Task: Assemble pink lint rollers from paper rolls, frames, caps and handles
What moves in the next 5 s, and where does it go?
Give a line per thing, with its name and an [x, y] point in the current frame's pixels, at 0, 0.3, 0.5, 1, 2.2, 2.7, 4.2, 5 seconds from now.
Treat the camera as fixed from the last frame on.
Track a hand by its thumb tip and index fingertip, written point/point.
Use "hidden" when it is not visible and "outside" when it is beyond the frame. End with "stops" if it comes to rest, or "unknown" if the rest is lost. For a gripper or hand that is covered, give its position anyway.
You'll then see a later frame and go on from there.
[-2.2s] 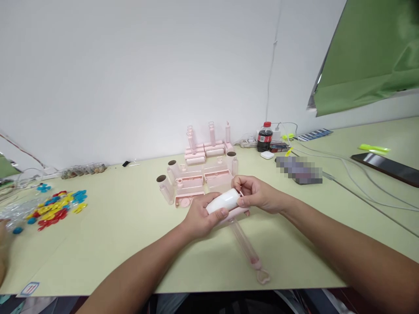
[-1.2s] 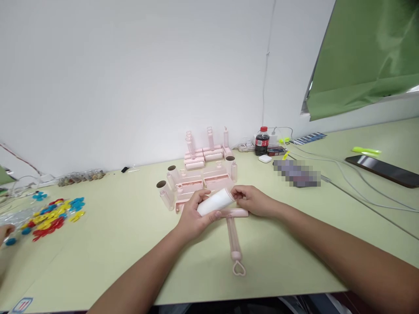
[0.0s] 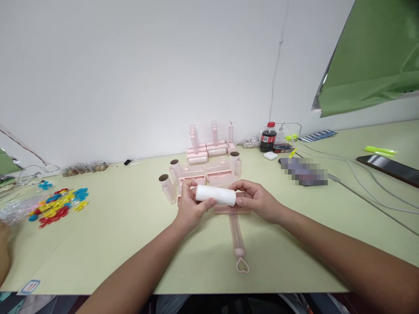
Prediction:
white paper roll: [216, 195] [217, 196] [217, 196] [205, 186] [249, 175] stops
pink roller frame: [232, 209] [232, 209] [232, 209] [232, 209] [232, 209] [232, 209] [227, 207] [227, 219]
round pink end cap: [196, 193] [198, 195] [197, 195] [187, 187] hidden hidden hidden hidden
clear pink handle tube: [236, 232] [236, 232] [236, 232] [236, 232] [236, 232] [236, 232] [244, 212] [244, 216]
left hand: [216, 199]/[197, 188] [218, 200]/[197, 191] [217, 198]/[196, 190] [205, 184]/[196, 183] [217, 200]/[222, 194] [224, 211]/[229, 206] [223, 207]/[225, 201] [236, 214]/[235, 210]
right hand: [235, 201]/[231, 192] [236, 200]/[232, 192] [234, 200]/[232, 191] [237, 192]/[235, 185] [249, 171]/[251, 160] [248, 174]/[247, 163] [237, 218]/[234, 217] [245, 228]/[257, 227]

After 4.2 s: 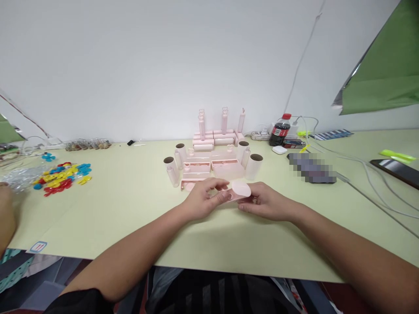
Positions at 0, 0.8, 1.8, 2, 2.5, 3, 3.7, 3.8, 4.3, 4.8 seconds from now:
pink roller frame: [234, 194] [234, 204] [221, 192] [220, 179] [239, 181] [230, 184] stops
clear pink handle tube: [249, 201] [249, 205] [239, 200] [230, 210] [222, 215] [219, 214] [218, 211] [218, 211] [218, 209] [219, 203]
left hand: [228, 194]/[230, 189] [244, 201]/[240, 198] [228, 187]/[223, 187] [221, 177]/[217, 181] [231, 178]/[225, 180] [228, 180]/[224, 181] [227, 172]/[227, 163] [226, 172]/[226, 164] [225, 175]/[229, 167] [236, 188]/[224, 190]
right hand: [240, 206]/[237, 205] [250, 216]/[260, 216] [241, 209]/[253, 211] [234, 216]/[237, 216] [224, 220]/[225, 211] [221, 218]/[223, 210] [221, 216]/[223, 207] [221, 216]/[223, 207] [221, 214]/[221, 206] [224, 205]/[220, 201]

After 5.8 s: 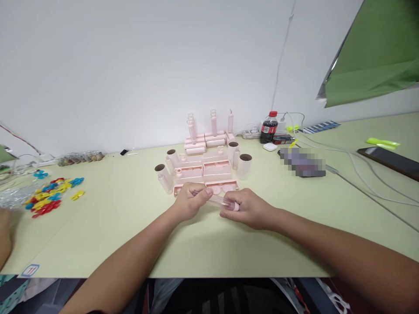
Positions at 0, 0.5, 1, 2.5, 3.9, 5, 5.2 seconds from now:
clear pink handle tube: [219, 201] [208, 180] [231, 227] [246, 180] stops
pink heart-loop handle cap: [236, 207] [244, 167] hidden hidden hidden hidden hidden
left hand: [213, 188]/[199, 203] [189, 171]/[189, 186] [235, 225]/[219, 223] [241, 233]/[240, 229] [228, 242]/[242, 205] [223, 222]/[242, 202] [222, 220]/[241, 200]
right hand: [222, 213]/[230, 212] [239, 169]/[245, 175] [228, 168]/[227, 169] [248, 185]/[256, 192] [221, 242]/[197, 199] [220, 218]/[200, 200] [220, 215]/[200, 200]

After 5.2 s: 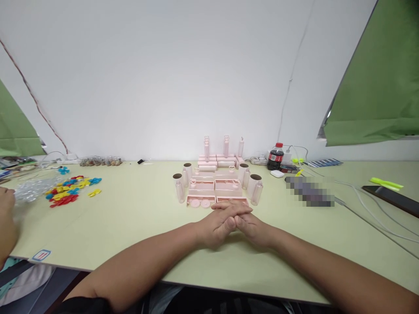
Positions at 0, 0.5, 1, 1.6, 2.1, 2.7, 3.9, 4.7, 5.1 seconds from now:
white paper roll: [253, 186] [253, 186] [253, 187] [253, 183] [237, 188] [224, 199] [228, 201] [224, 197] [229, 202]
round pink end cap: [238, 205] [238, 205] [238, 205] [238, 205] hidden hidden hidden [239, 189] [234, 193]
left hand: [236, 223]/[253, 211] [234, 218]/[248, 205] [241, 227]/[244, 224] [243, 236]/[246, 232] [224, 187]/[240, 202] [232, 208]/[226, 196] [236, 212]/[231, 197] [234, 204]/[227, 194] [238, 214]/[233, 200]
right hand: [234, 220]/[213, 209] [233, 216]/[213, 210] [250, 181]/[252, 173] [254, 178]/[250, 168] [246, 202]/[241, 200] [228, 223]/[221, 220] [233, 226]/[229, 225] [244, 188]/[242, 190] [238, 193]/[237, 195]

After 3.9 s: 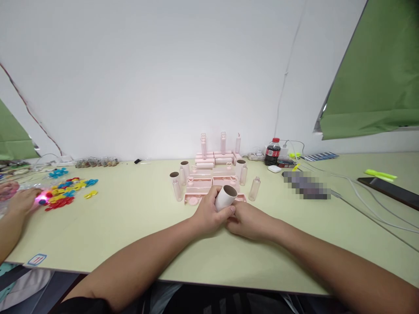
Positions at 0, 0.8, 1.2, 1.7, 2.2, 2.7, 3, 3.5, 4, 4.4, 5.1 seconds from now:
white paper roll: [225, 198] [221, 194] [226, 199] [225, 199] [225, 199] [223, 195] [222, 198] [221, 203] [225, 221] [231, 218] [217, 187]
round pink end cap: hidden [236, 186] [232, 189] [230, 189] [229, 189] [225, 185] [224, 185] [221, 186] [221, 202] [217, 204] [203, 192]
round pink end cap: [223, 201] [223, 201] [223, 201] [223, 201] [223, 201] [223, 201] hidden hidden hidden hidden [238, 184]
right hand: [231, 223]/[227, 222] [241, 185]/[239, 186] [235, 189]/[234, 192] [234, 190]/[233, 193] [234, 195]/[232, 193] [237, 195]/[233, 187] [236, 207]/[234, 208] [234, 211]/[233, 211] [231, 219]/[226, 215] unknown

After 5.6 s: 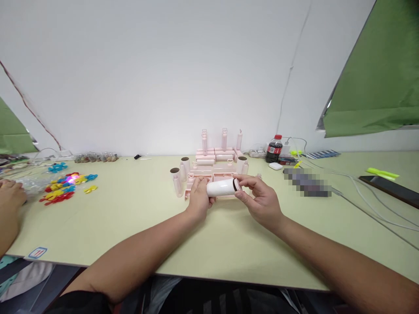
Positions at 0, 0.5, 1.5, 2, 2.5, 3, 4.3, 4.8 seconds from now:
white paper roll: [222, 188] [229, 193] [229, 201] [229, 207] [232, 211] [230, 206] [238, 205] [238, 219]
round pink end cap: [208, 189] [215, 202] hidden hidden hidden hidden hidden hidden
round pink end cap: [237, 185] [242, 183] [231, 183] [229, 199] [233, 208] [234, 213] [241, 206] [243, 221]
left hand: [208, 179]/[208, 183] [228, 191]/[229, 197] [242, 203]/[243, 199] [232, 200]/[238, 210] [239, 213]/[245, 207] [242, 221]/[239, 194] [242, 220]/[247, 189] [239, 230]/[250, 215]
right hand: [237, 191]/[239, 187] [246, 185]/[244, 181] [227, 199]/[225, 183] [226, 215]/[220, 186] [228, 221]/[215, 192] [235, 213]/[221, 181] [239, 207]/[232, 172] [246, 224]/[221, 179]

